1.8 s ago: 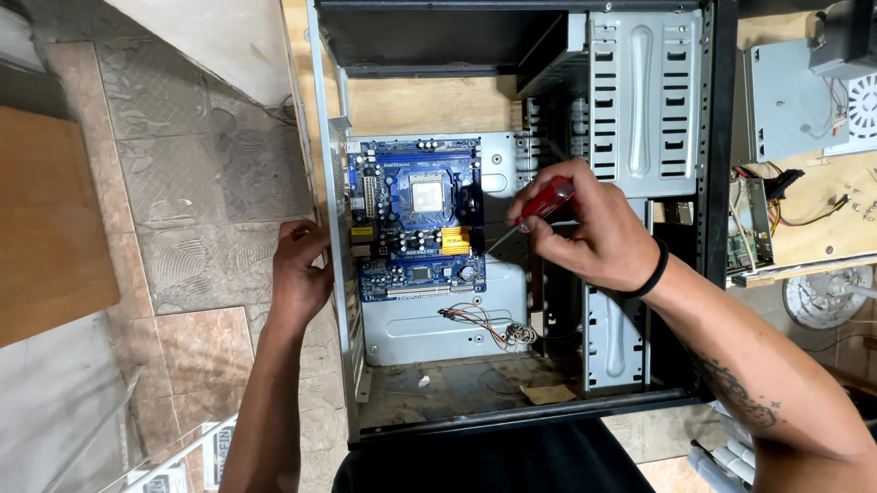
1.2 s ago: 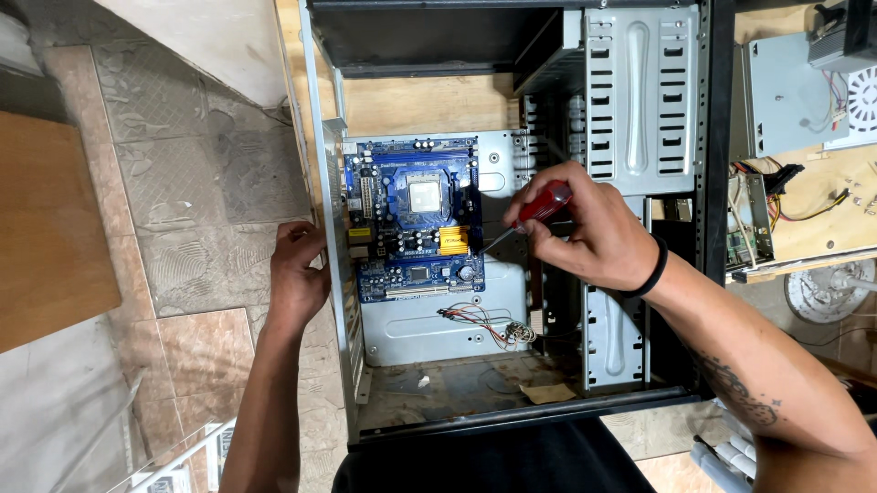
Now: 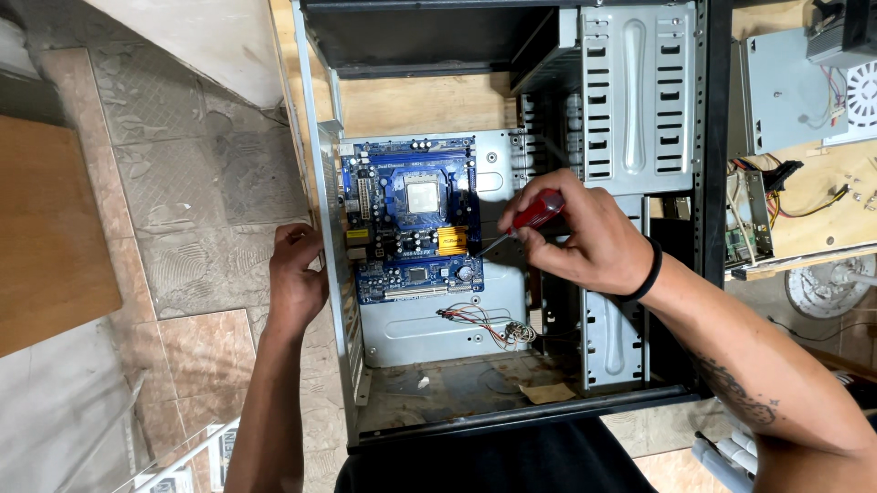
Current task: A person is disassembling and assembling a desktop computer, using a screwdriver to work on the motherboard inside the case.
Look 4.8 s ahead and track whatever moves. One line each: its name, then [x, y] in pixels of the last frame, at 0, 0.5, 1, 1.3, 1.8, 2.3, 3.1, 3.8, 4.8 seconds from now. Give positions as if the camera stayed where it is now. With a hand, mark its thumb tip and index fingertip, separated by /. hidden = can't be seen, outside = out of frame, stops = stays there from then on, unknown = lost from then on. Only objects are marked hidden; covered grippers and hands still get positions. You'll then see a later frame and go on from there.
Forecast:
long red-handled screwdriver: [525, 220] [516, 278] [510, 284] [484, 285] [498, 274] [537, 241] [507, 284] [509, 280] [518, 267]
right hand: [520, 228]/[522, 206] [516, 291]/[493, 294] [514, 306]/[505, 299] [509, 334]/[477, 316] [516, 301]/[500, 283] [548, 243]/[546, 215] [504, 317]/[490, 309] [507, 315]/[480, 306] [508, 280]/[482, 278]

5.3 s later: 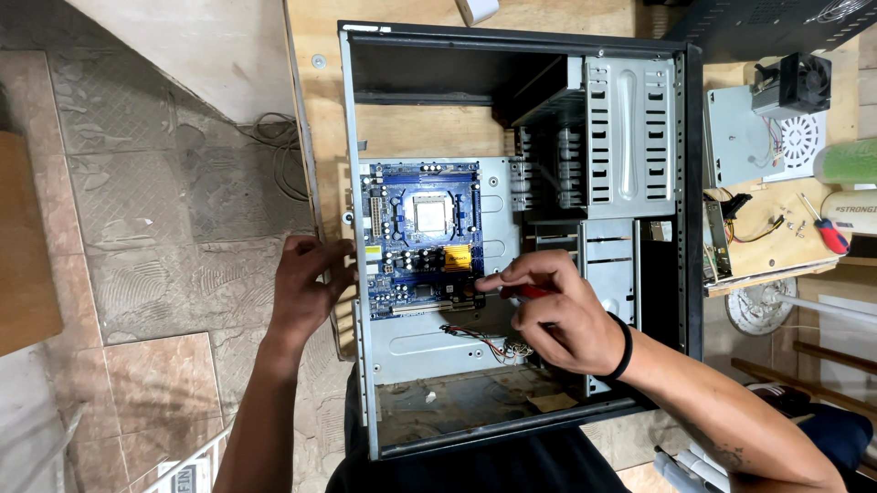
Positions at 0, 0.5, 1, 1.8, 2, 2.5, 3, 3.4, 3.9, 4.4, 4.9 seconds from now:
long red-handled screwdriver: [518, 292] [515, 287] [531, 275] [546, 277] [539, 295] [531, 277] [518, 291] [524, 302] [515, 294] [512, 299] [539, 282]
right hand: [519, 312]/[516, 323] [522, 297]/[506, 286] [532, 284]/[520, 260] [534, 280]/[535, 275] [528, 294]/[528, 298] [550, 292]/[546, 270] [561, 307]/[529, 332] [531, 338]/[539, 308] [510, 304]/[498, 298] [517, 320]/[487, 314] [538, 293]/[521, 255]

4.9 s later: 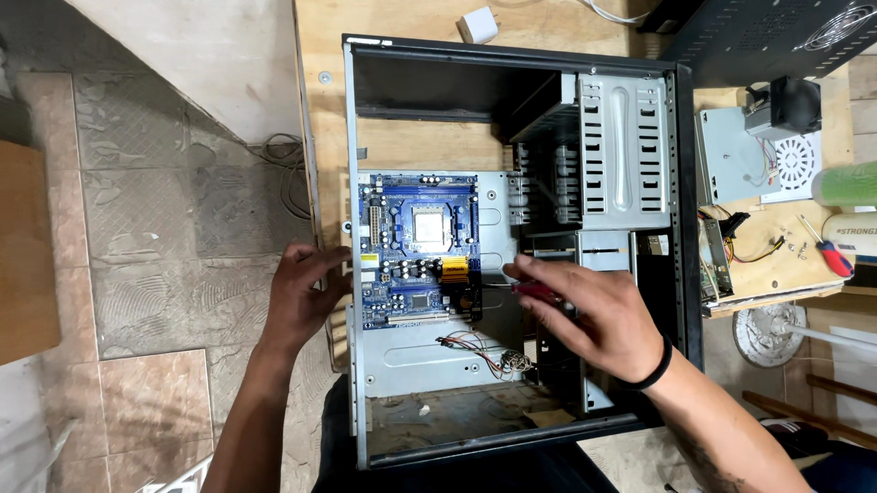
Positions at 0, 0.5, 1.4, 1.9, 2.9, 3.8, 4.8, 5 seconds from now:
long red-handled screwdriver: [532, 289] [541, 261] [534, 294] [526, 298] [524, 302] hidden [526, 301] [535, 299]
left hand: [350, 276]/[351, 256] [349, 274]/[348, 255] [346, 276]/[364, 251] [342, 275]/[362, 252] [354, 278]/[362, 253] [594, 298]/[610, 288] [567, 320]/[556, 295] [552, 313]/[564, 306]
right hand: [531, 300]/[513, 261] [536, 261]/[541, 220] [538, 319]/[516, 287] [525, 335]/[507, 311] [505, 316]/[499, 275] [523, 307]/[537, 301] [494, 297]/[534, 292] [499, 288]/[521, 281]

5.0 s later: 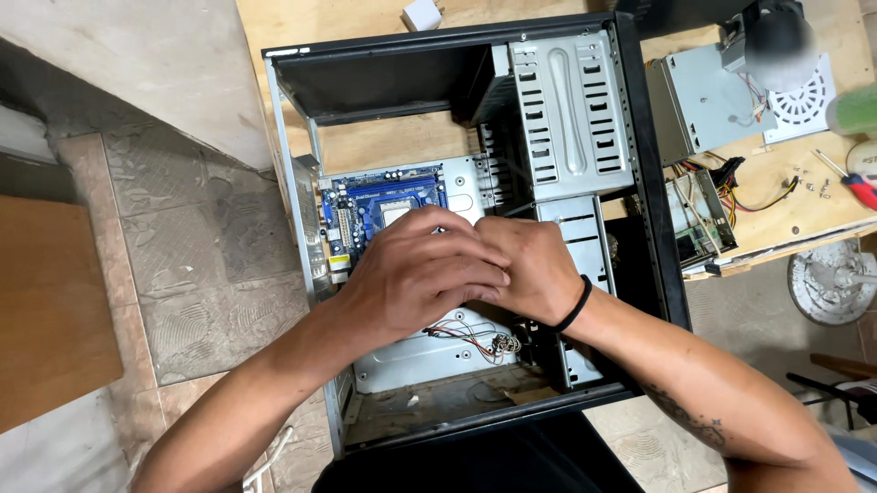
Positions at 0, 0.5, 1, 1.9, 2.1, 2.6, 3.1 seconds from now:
long red-handled screwdriver: [487, 276] [505, 268] hidden hidden hidden hidden hidden
left hand: [501, 287]/[507, 278] [508, 317]/[518, 285] [500, 303]/[503, 301] [491, 295]/[494, 290] [483, 294]/[493, 296] [482, 298]/[495, 299] [481, 289]/[488, 291]
right hand: [463, 271]/[483, 261] [478, 287]/[511, 266] [461, 298]/[488, 265] [473, 278]/[499, 273] [471, 278]/[499, 278] [480, 291]/[490, 297] [471, 288]/[496, 286]

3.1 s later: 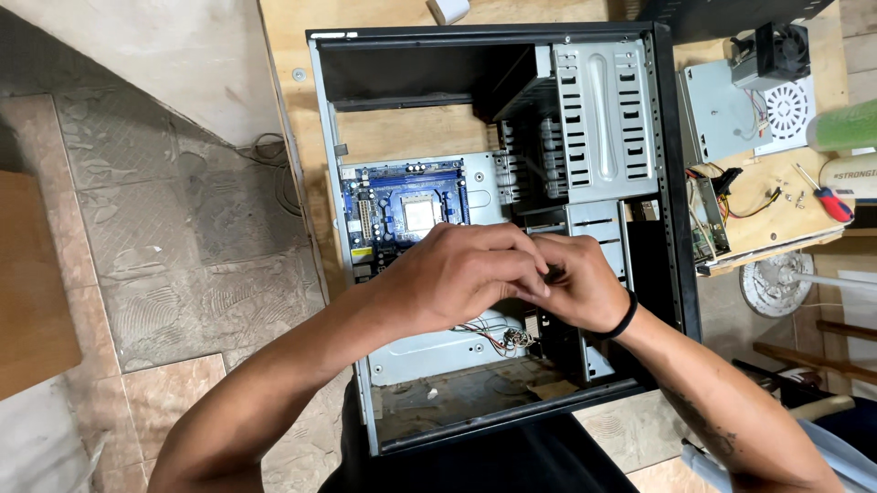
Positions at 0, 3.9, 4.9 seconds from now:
long red-handled screwdriver: hidden [847, 153] [626, 209]
left hand: [530, 291]/[539, 293] [407, 462]/[384, 442] [665, 303]/[670, 299]
right hand: [505, 287]/[530, 285] [817, 154]/[787, 159] [585, 237]/[572, 244]

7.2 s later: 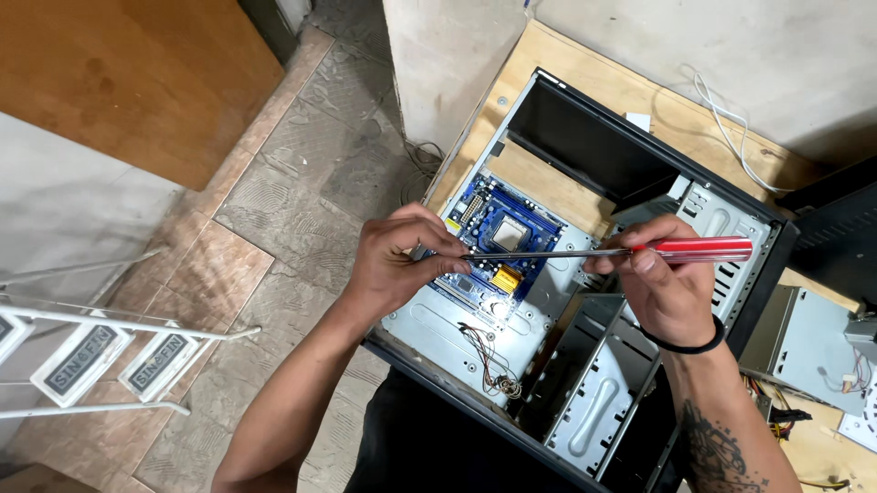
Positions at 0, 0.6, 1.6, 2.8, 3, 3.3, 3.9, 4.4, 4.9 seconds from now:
long red-handled screwdriver: [623, 252] [616, 255] [594, 244] [616, 231] [620, 226] [570, 238] [495, 245] [489, 241] [491, 237]
small metal screw: [466, 257] [457, 257] [475, 195] [490, 188] [500, 187] [460, 213] hidden hidden hidden
left hand: [472, 269]/[460, 255] [465, 271]/[449, 256] [471, 200]/[467, 187] [425, 252]/[436, 236] [426, 253]/[436, 234] [426, 257]/[436, 236] [430, 248]/[441, 233] stops
right hand: [639, 258]/[629, 246] [630, 263]/[621, 246] [588, 265]/[599, 246] [623, 249]/[629, 233] [623, 244]/[632, 228] [565, 257]/[568, 235] [479, 251]/[482, 236] [473, 248]/[477, 234] [472, 239]/[479, 231]

